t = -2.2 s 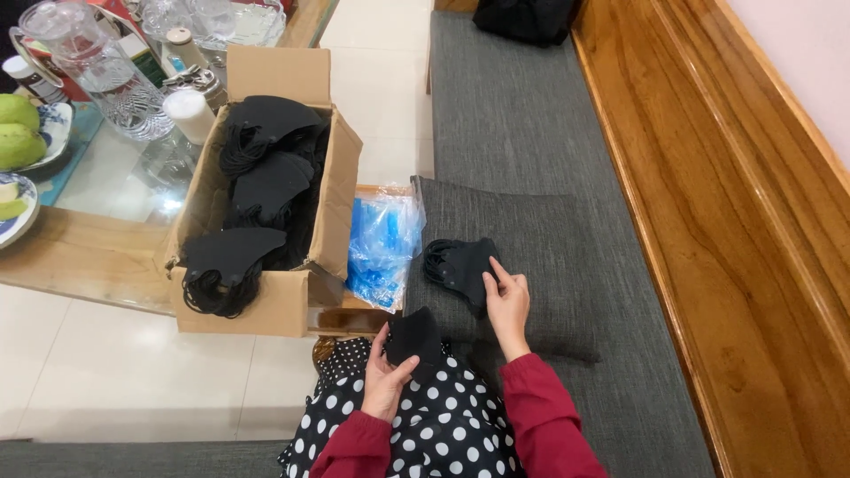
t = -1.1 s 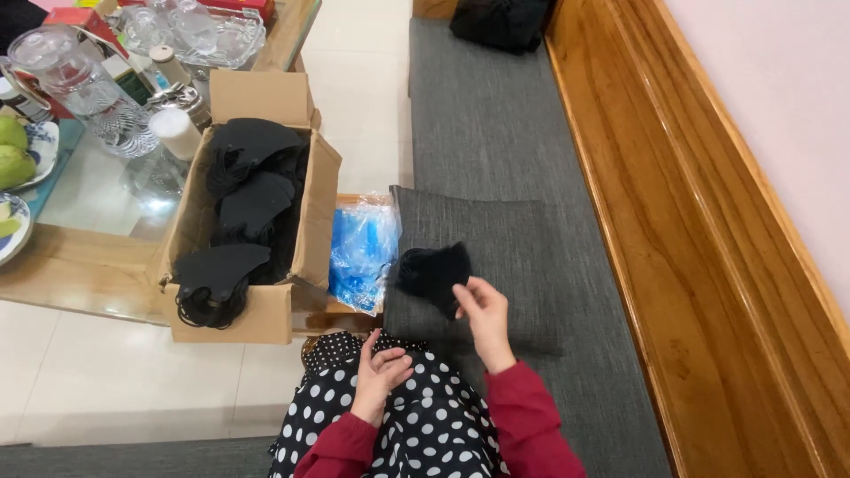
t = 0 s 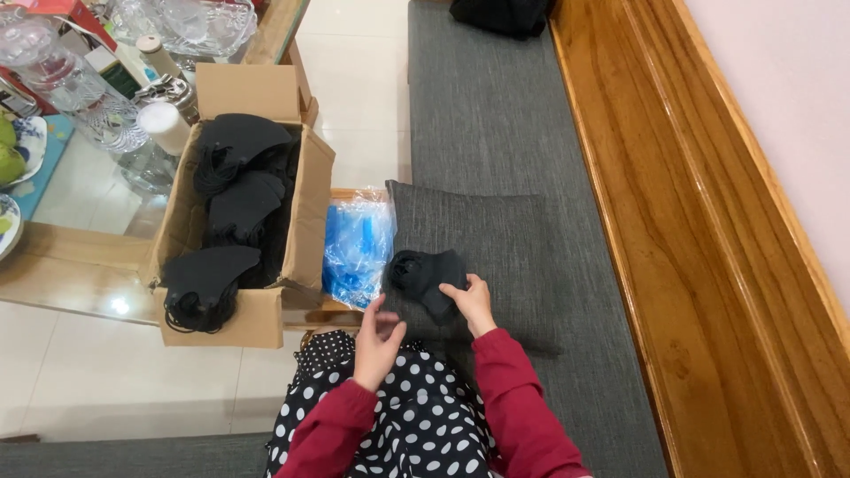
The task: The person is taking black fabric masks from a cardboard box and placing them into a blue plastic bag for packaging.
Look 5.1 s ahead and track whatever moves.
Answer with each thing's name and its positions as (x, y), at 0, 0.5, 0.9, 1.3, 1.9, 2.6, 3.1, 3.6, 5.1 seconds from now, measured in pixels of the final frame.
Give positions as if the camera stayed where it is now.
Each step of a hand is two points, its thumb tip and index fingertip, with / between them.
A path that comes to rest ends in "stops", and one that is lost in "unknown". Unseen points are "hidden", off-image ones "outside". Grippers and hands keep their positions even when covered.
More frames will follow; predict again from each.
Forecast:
small stack of black masks: (428, 279) (435, 287) (440, 289) (437, 284) (439, 284) (438, 279) (431, 292) (439, 292) (461, 302)
left hand: (404, 325)/(384, 296) (422, 303)/(438, 258) (423, 304)/(449, 278) (428, 301)/(439, 261) (430, 297)/(440, 270) (415, 285)/(398, 256) (416, 287)/(422, 280) (430, 292)/(417, 277) (387, 316)/(407, 293)
right hand: (436, 287)/(456, 279) (435, 308)/(450, 282) (439, 305)/(446, 283) (441, 299)/(448, 279) (438, 303)/(449, 278) (446, 286)/(451, 274) (435, 293)/(438, 279) (448, 287)/(449, 282) (474, 304)/(468, 297)

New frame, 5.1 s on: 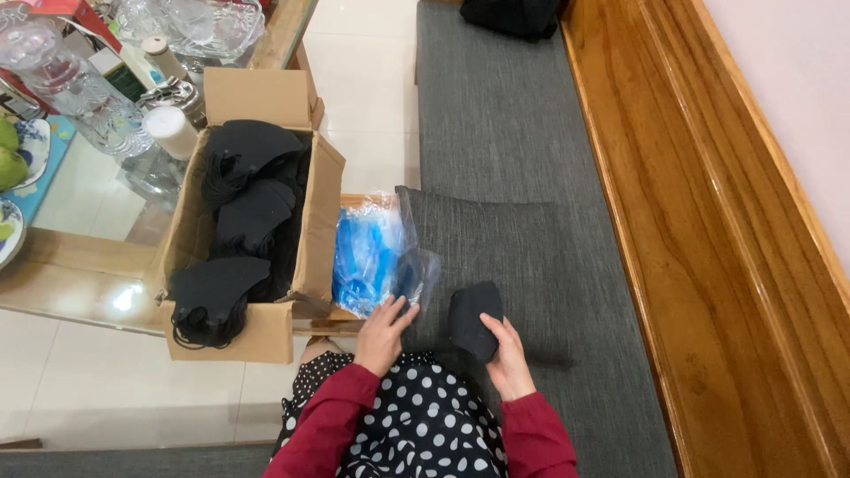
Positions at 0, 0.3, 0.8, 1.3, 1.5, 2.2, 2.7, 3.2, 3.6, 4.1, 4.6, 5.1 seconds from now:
small stack of black masks: (474, 319) (483, 321) (464, 319) (447, 328) (453, 333) (449, 330) (444, 330) (437, 344) (431, 319) (458, 300) (458, 306) (464, 304)
clear plastic bag with blue strip: (412, 276) (419, 289) (419, 288) (411, 279) (426, 274) (434, 305) (439, 319) (444, 343) (439, 314) (455, 294) (457, 304) (463, 301)
left hand: (395, 327)/(416, 305) (423, 308)/(418, 299) (420, 312)/(414, 302) (419, 308)/(421, 308) (429, 316)/(430, 315) (430, 319)/(417, 297) (411, 322)/(419, 317) (430, 331)/(428, 322) (417, 316)/(413, 309) (425, 311)/(395, 261) (448, 317)/(446, 288) (446, 303)/(448, 289)
right hand: (486, 320)/(480, 310) (489, 314)/(490, 307) (469, 312)/(472, 303) (443, 322)/(448, 317) (447, 318)/(451, 312) (450, 314)/(451, 315) (449, 322)/(449, 309) (451, 308)/(442, 312) (439, 338)/(466, 295) (454, 321)/(471, 281) (450, 327)/(470, 283) (454, 314)/(466, 284)

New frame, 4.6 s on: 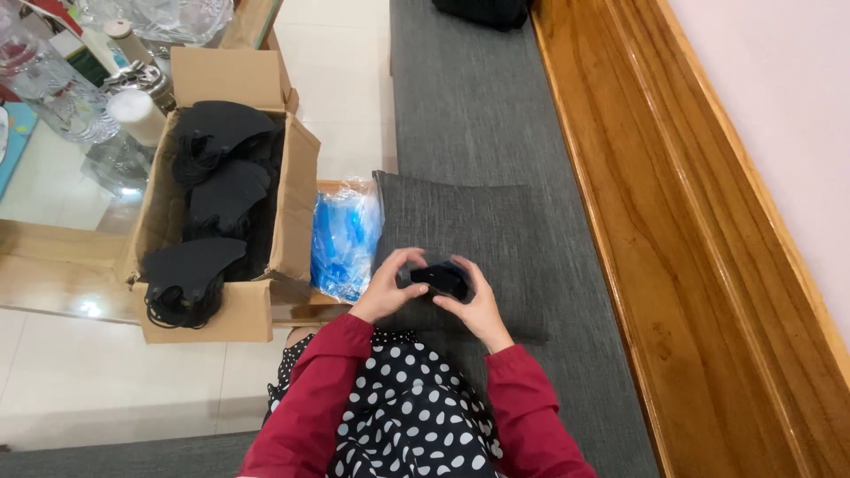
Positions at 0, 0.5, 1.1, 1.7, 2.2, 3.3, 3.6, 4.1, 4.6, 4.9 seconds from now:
small stack of black masks: (438, 280) (444, 277) (436, 279) (437, 284) (526, 245) (603, 282) stops
clear plastic bag with blue strip: (437, 278) (443, 275) (438, 275) (438, 280) (534, 241) (609, 283) stops
thick stack of black masks: (189, 276) (189, 276) (189, 276) (189, 276) (189, 276) (189, 276) (189, 276) (204, 270) (214, 267) (202, 254)
left hand: (430, 294)/(427, 265) (427, 279)/(429, 265) (425, 270)/(426, 264) (427, 273)/(428, 268) (426, 341)/(425, 332) (417, 343)/(419, 334) (320, 290)/(317, 278) (201, 245)/(187, 235) (217, 249)/(189, 231) (215, 244)/(178, 212)
right hand: (431, 302)/(450, 260) (435, 291)/(447, 261) (437, 295)/(447, 264) (438, 293)/(446, 273) (548, 257)/(555, 249) (609, 317)/(625, 320) (501, 297)/(505, 279) (464, 304)/(470, 281) stops

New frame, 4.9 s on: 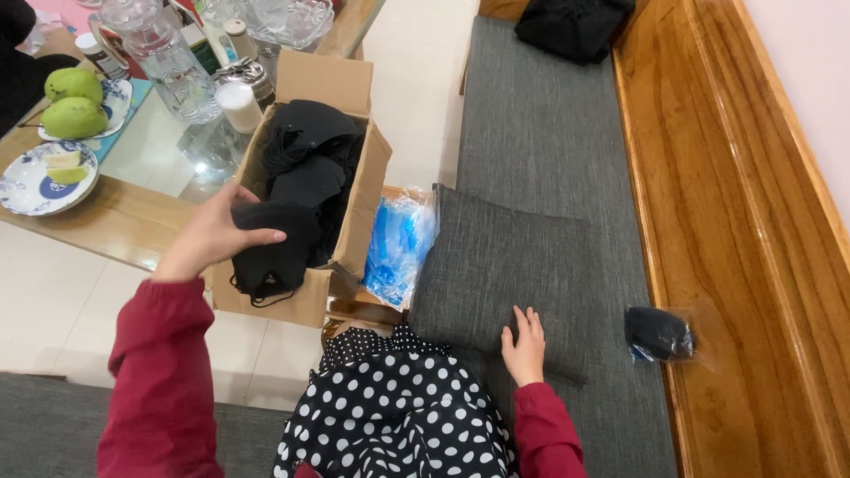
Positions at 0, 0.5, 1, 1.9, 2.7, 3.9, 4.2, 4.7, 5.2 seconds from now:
thick stack of black masks: (274, 246) (451, 325) (470, 302) (472, 299) (476, 291) (457, 310) (455, 310) (449, 306) (432, 317)
left hand: (288, 239)/(259, 205) (428, 317)/(457, 297) (466, 318)/(473, 284) (468, 310)/(481, 283) (467, 315)/(454, 321) (461, 319)/(451, 312) (462, 319)/(450, 312) (457, 315)/(450, 310) (438, 319)/(434, 309)
right hand: (506, 327)/(514, 306) (445, 333)/(447, 291) (471, 319)/(486, 295) (476, 314)/(486, 294) (487, 302)/(489, 295) (478, 308)/(495, 280) (478, 308)/(490, 283) (473, 318)/(479, 309) (482, 295)/(484, 288)

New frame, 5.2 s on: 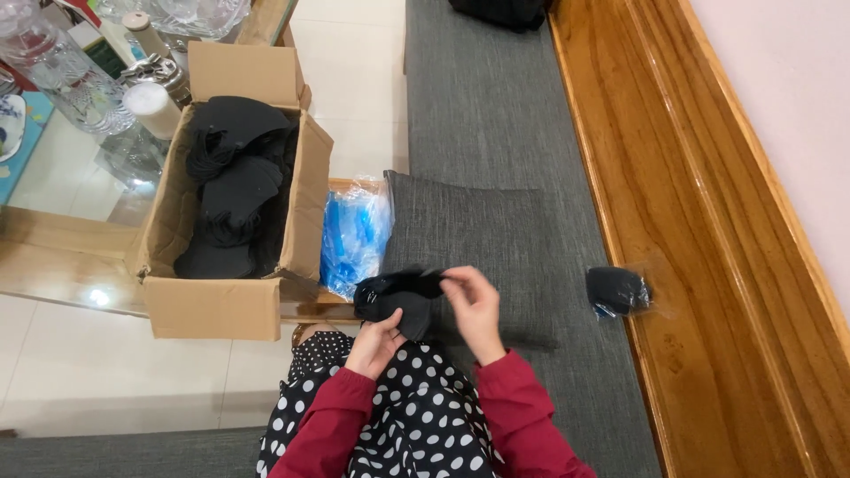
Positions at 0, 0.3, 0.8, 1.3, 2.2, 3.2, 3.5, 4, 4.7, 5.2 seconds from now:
black fabric mask: (414, 283) (444, 264) (444, 269) (444, 267) (446, 266) (448, 266) (448, 266) hidden hidden hidden
black fabric mask: hidden hidden hidden hidden hidden (414, 300) (417, 292) (445, 264) (441, 269) (442, 271)
right hand: (440, 282)/(441, 274) (465, 267)/(468, 265) (465, 275)/(470, 272) (463, 276)/(471, 271) (458, 288)/(462, 284) (422, 313)/(430, 298) (426, 310)/(421, 301) (460, 272)/(465, 267) (454, 284)/(468, 274) (454, 282)/(476, 273)

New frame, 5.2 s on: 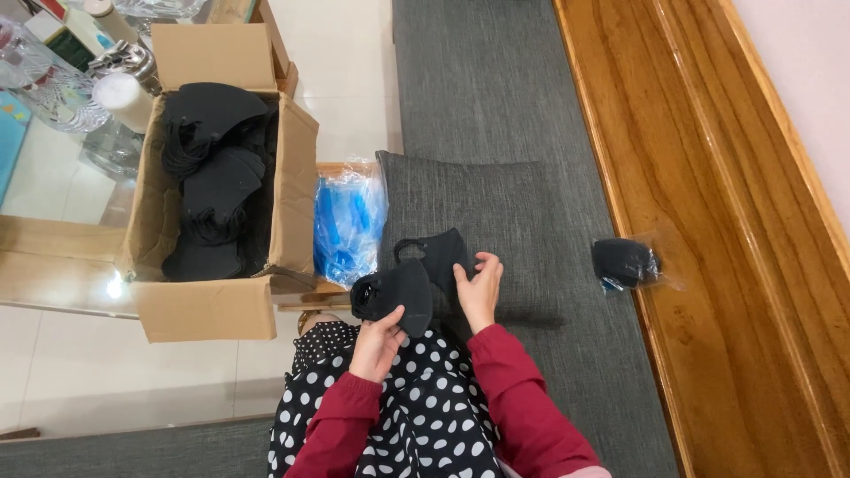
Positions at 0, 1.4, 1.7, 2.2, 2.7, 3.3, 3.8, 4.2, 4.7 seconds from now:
black fabric mask: hidden (412, 286) (407, 282) (442, 248) stops
right hand: (456, 266)/(479, 255) (427, 301)/(432, 294) (425, 303)/(420, 300) (462, 256)/(467, 253) (461, 262)/(467, 260) (458, 268)/(471, 259) (459, 268)/(463, 264) (447, 279)/(444, 275) (431, 291)/(428, 272)

